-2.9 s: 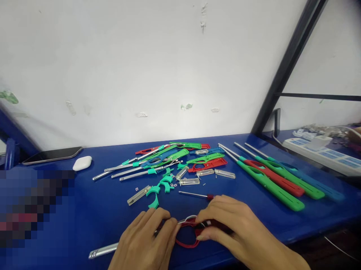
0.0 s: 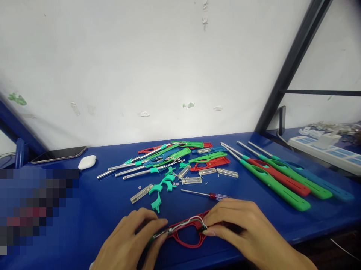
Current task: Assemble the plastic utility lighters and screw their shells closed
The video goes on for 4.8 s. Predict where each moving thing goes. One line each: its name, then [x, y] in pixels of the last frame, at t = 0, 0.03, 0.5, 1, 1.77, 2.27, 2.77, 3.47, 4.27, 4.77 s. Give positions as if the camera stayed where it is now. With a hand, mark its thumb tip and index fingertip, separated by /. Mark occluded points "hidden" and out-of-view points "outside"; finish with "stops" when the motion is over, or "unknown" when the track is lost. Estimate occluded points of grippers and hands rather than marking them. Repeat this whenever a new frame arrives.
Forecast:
red lighter shell with metal nozzle: [182, 228] [182, 228] [183, 228] [183, 228] [187, 228] [190, 226] [190, 225] [190, 227] [191, 227] [188, 230]
teal plastic trigger: [156, 202] [156, 202] [157, 203] [164, 213] hidden hidden hidden [196, 232] [197, 233] [195, 229]
left hand: [159, 225]/[164, 213] [159, 225]/[164, 213] [154, 203]/[157, 205] [158, 208]/[168, 202] unknown
right hand: [203, 233]/[201, 232] [203, 233]/[201, 232] [203, 231]/[202, 231] [203, 232]/[203, 230] [203, 230]/[202, 231] [204, 230]/[203, 232] [204, 225]/[206, 229] [202, 227]/[207, 234] [204, 235]/[208, 230] [202, 234]/[204, 228]

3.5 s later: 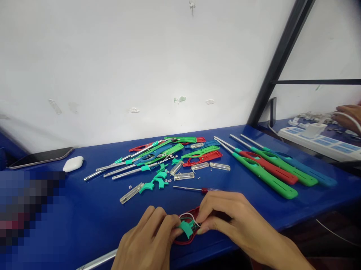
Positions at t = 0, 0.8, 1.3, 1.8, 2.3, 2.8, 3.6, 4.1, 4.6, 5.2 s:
red lighter shell with metal nozzle: [181, 224] [182, 224] [179, 227] [179, 227] [180, 228] [181, 229] [187, 220] [189, 229] [189, 232] [188, 232]
left hand: [171, 227]/[177, 230] [171, 231]/[181, 229] [166, 228]/[182, 220] [179, 223]/[183, 216] [172, 228]/[183, 225] [185, 243]/[183, 230] [181, 236]/[188, 224] [175, 229]/[190, 220] [188, 230]/[195, 213] [173, 229]/[188, 219]
right hand: [192, 224]/[198, 230] [194, 231]/[199, 226] [193, 231]/[195, 225] [192, 230]/[196, 227] [196, 232]/[196, 232] [203, 234]/[196, 234] [198, 220]/[201, 229] [199, 211]/[201, 222] [197, 218]/[200, 228] [197, 218]/[200, 228]

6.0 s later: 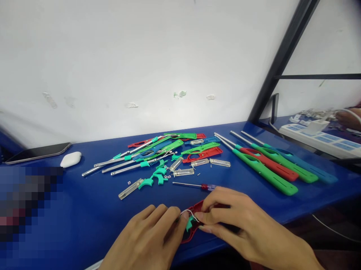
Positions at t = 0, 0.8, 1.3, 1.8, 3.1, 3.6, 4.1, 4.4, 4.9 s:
red lighter shell with metal nozzle: [187, 229] [188, 228] [188, 228] [188, 230] [176, 221] [172, 222] [174, 222] stops
teal plastic trigger: [190, 223] [190, 222] [190, 223] [190, 224] [183, 220] stops
left hand: [180, 244]/[187, 220] [182, 238]/[187, 220] [178, 231]/[189, 219] [179, 234]/[188, 221] [166, 224]/[175, 202] [158, 229]/[165, 218] [158, 227]/[171, 219] [159, 227]/[170, 223] [166, 231]/[170, 222]
right hand: [200, 227]/[197, 230] [201, 225]/[199, 229] [197, 221]/[198, 225] [196, 224]/[198, 229] [201, 224]/[193, 228] [199, 225]/[191, 222] [202, 226]/[181, 221] [200, 226]/[182, 219] [207, 201]/[196, 201]

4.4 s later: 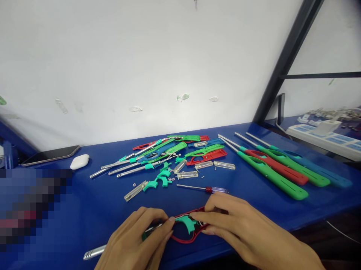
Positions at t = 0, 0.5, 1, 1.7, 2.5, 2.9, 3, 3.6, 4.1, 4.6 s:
clear plastic fuel tank: [188, 175] [188, 175] [188, 175] [211, 153] [216, 155] [217, 156] [216, 159] [209, 162] [205, 164] [205, 164]
left hand: [164, 229]/[175, 226] [171, 233]/[175, 225] [157, 221]/[162, 207] [174, 180]/[173, 170] [188, 174]/[187, 164] [191, 174]/[190, 163] [191, 175]/[190, 163] [178, 187]/[171, 185] [151, 227]/[166, 221] [165, 206]/[169, 210]
right hand: [205, 229]/[187, 221] [211, 204]/[201, 204] [204, 183]/[197, 181] [209, 155]/[206, 158] [211, 158]/[209, 159] [211, 161]/[208, 161] [209, 163]/[208, 162] [207, 165]/[205, 163] [205, 168]/[204, 168] [205, 171]/[201, 170]

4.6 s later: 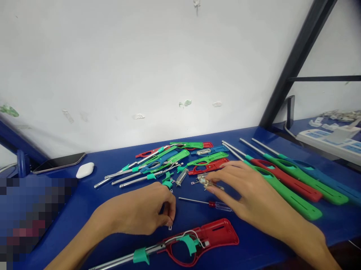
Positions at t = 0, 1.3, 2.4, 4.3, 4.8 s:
red lighter shell with metal nozzle: [174, 244] [174, 244] [174, 244] [194, 242] [194, 244]
clear plastic fuel tank: [208, 182] [208, 190] [205, 197] [214, 227] [212, 237]
small white valve lever: [170, 227] [192, 186] [193, 191] [208, 232] [207, 248]
left hand: [167, 222]/[171, 227] [198, 186]/[194, 187] [190, 189]/[175, 205] [185, 239]/[193, 225] unknown
right hand: [208, 187]/[205, 185] [205, 192]/[201, 191] [212, 193]/[193, 191] [211, 227]/[208, 232] [217, 223]/[208, 238]

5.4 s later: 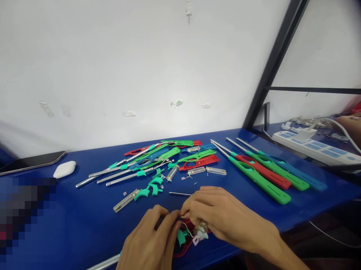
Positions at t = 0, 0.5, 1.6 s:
clear plastic fuel tank: [202, 228] [200, 196] [194, 213]
small white valve lever: [196, 239] [190, 200] [185, 216]
right hand: [203, 214]/[192, 227] [196, 202]/[195, 205] [190, 217]/[193, 224]

